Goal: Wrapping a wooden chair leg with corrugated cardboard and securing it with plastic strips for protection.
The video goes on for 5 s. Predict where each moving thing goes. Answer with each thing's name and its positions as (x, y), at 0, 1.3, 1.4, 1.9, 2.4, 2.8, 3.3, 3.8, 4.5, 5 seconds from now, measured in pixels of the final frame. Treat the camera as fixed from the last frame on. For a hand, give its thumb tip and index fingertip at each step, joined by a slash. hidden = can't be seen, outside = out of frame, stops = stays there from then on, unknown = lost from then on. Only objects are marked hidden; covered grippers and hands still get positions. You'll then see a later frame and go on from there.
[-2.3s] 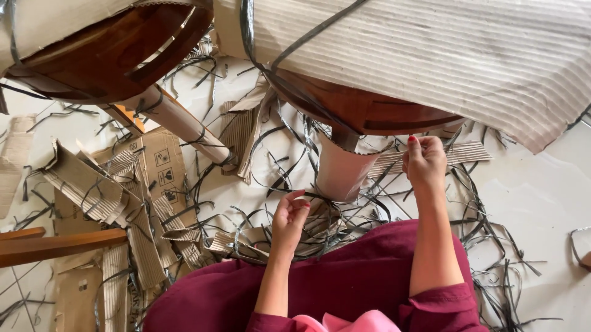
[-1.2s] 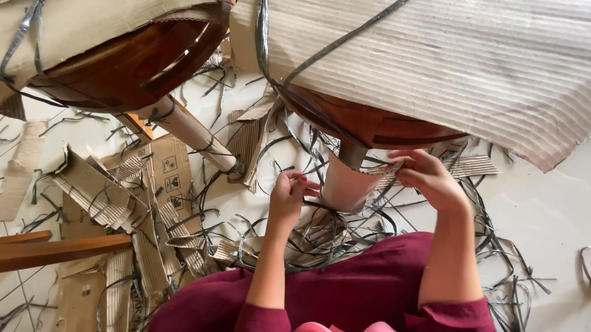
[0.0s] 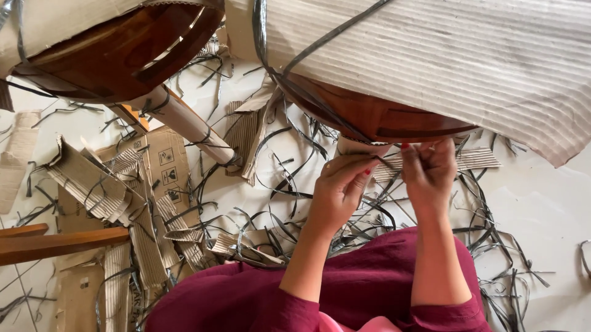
corrugated cardboard sleeve: (356, 149) (352, 145) (351, 143) (358, 176) (357, 165) stops
black plastic strip: (385, 161) (379, 164) (381, 158) (365, 156) (353, 157) (352, 153) (355, 154) (357, 152) (366, 150) (366, 151)
left hand: (371, 169)/(378, 164) (365, 161)/(380, 160) (363, 161)/(375, 161) (358, 151)/(364, 148) (344, 155)/(340, 144) (362, 165)/(354, 160) (334, 158)/(339, 167) (358, 169)/(340, 161) (361, 149)/(360, 150) (361, 156)/(366, 150)
right hand: (406, 147)/(419, 151) (383, 179)/(382, 168) (395, 172)/(393, 156) (376, 161)/(367, 164) (366, 160)/(361, 166) (360, 163)/(359, 163) (381, 148)/(381, 154) (385, 137)/(379, 143) (380, 147)/(379, 155) (366, 156)/(369, 161)

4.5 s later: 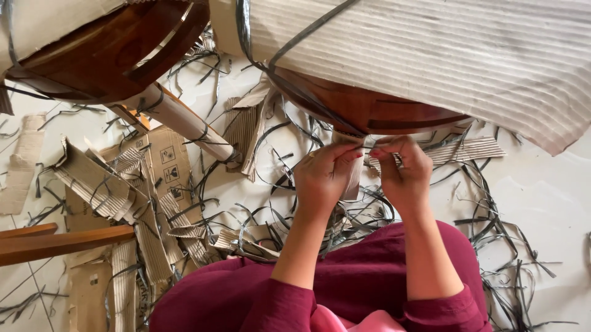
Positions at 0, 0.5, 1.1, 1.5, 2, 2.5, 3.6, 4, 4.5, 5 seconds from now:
black plastic strip: (364, 148) (363, 149) (359, 148) (355, 146) (358, 141) (355, 144) (356, 148) (352, 149) (352, 154) (353, 165)
left hand: (359, 148)/(357, 148) (358, 154)/(364, 149) (357, 150)/(359, 150) (355, 160)/(334, 133) (353, 151)/(345, 144) (350, 151)/(343, 152) (351, 160)/(324, 131) (353, 162)/(328, 147) (340, 156)/(317, 169) (321, 210)/(314, 202)
right hand: (378, 145)/(378, 153) (364, 154)/(367, 160) (368, 154)/(363, 163) (367, 145)/(361, 151) (370, 142)/(364, 145) (369, 143)/(359, 148) (358, 157)/(357, 156) (357, 156)/(356, 160) (373, 151)/(377, 159) (365, 223)/(363, 223)

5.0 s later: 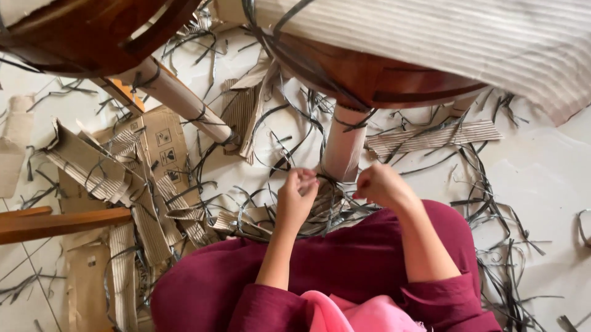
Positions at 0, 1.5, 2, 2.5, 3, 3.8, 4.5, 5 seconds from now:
black plastic strip: (332, 184) (321, 192) (351, 175) (392, 156) (365, 136) (373, 137) (364, 134) (356, 167)
left hand: (318, 182)/(310, 173) (308, 197)/(312, 191) (311, 194)/(309, 185) (313, 186)/(311, 173) (320, 136)/(319, 127) (324, 134)/(328, 128) (324, 151)/(325, 146) (345, 170)/(345, 170)
right hand: (360, 194)/(358, 195) (336, 192)/(335, 188) (384, 167)/(382, 164) (423, 135)/(427, 128) (413, 115)/(413, 109) (394, 104)/(391, 113) (368, 142)/(363, 138) (361, 166)/(361, 164)

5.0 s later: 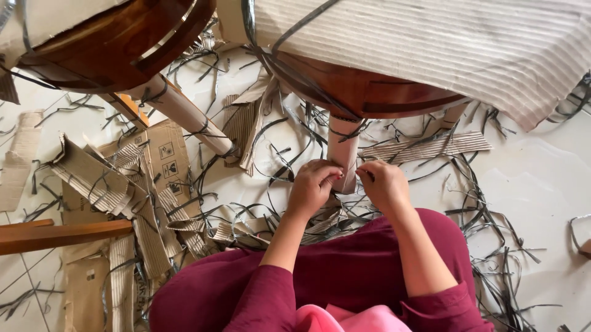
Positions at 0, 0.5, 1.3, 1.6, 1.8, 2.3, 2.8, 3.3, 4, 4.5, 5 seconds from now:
black plastic strip: (353, 172) (344, 176) (340, 167) (339, 170) (342, 168) (340, 169) (340, 166) (343, 165) (348, 164) (346, 162) (342, 162)
left hand: (342, 175)/(342, 175) (350, 177)/(352, 173) (338, 164)/(334, 157) (331, 165)/(323, 157) (345, 173)/(343, 175) (321, 170)/(326, 178) (319, 173)/(323, 176) (348, 170)/(346, 171) (349, 169)/(352, 164) (347, 165)/(344, 162) (338, 163)/(337, 162)
right hand: (358, 171)/(358, 170) (341, 182)/(339, 183) (349, 171)/(341, 174) (349, 176)/(346, 176) (350, 175)/(345, 176) (359, 166)/(353, 166) (361, 161)/(355, 160) (358, 161)/(355, 158) (354, 165)/(351, 164) (357, 162)/(349, 166) (352, 165)/(348, 162)

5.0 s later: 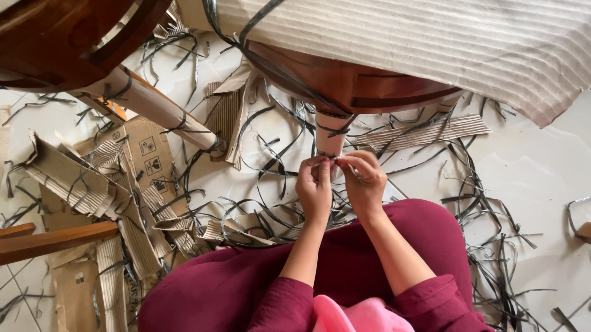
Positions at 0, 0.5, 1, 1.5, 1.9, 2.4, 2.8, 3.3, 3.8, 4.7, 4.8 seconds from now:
black plastic strip: hidden hidden hidden hidden hidden (298, 204) (302, 204) (315, 196) (353, 180) (351, 146) (348, 151)
left hand: (328, 160)/(326, 159) (337, 179)/(335, 160) (342, 165)/(315, 155) (333, 163)/(313, 164) (318, 168)/(306, 168) (279, 214)/(283, 207) (293, 210)/(299, 201) (295, 200)/(298, 206) (305, 212)/(306, 213) (319, 153)/(322, 150) (314, 158)/(317, 155)
right hand: (343, 162)/(338, 160) (339, 162)/(341, 159) (343, 161)/(339, 162) (347, 167)/(346, 157) (352, 169)/(358, 164) (315, 208)/(315, 206) (307, 210)/(305, 209) (336, 191)/(335, 189) (396, 156)/(396, 152) (358, 141)/(357, 144) (355, 147)/(356, 148)

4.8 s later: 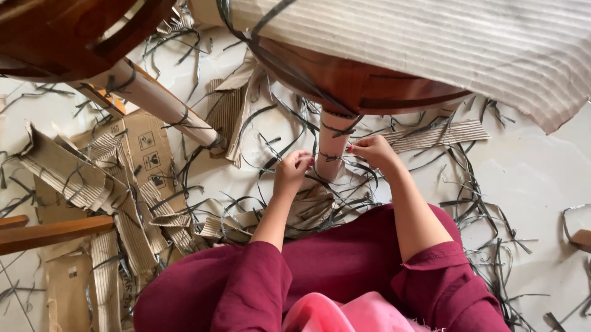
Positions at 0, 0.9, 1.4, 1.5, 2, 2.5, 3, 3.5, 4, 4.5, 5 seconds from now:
black plastic strip: (344, 153) (332, 181) (335, 181) (333, 178) (330, 180) (324, 177) (330, 182) (332, 178) stops
left hand: (310, 159)/(313, 156) (329, 180)/(333, 179) (329, 182)/(331, 180) (330, 182)/(332, 180) (327, 181)/(331, 179) (326, 177)/(317, 171) (331, 185)/(326, 184) (319, 182)/(326, 184) (333, 183)/(335, 187) (331, 180)/(334, 181) (333, 180)/(321, 182)
right hand: (351, 149)/(352, 150) (338, 185)/(337, 187) (344, 184)/(342, 181) (341, 184)/(339, 175) (334, 181)/(332, 181) (330, 181)/(326, 184) (337, 185)/(334, 186) (345, 170)/(349, 174) (342, 173)/(350, 173) (344, 177)/(343, 171) (338, 183)/(344, 176)

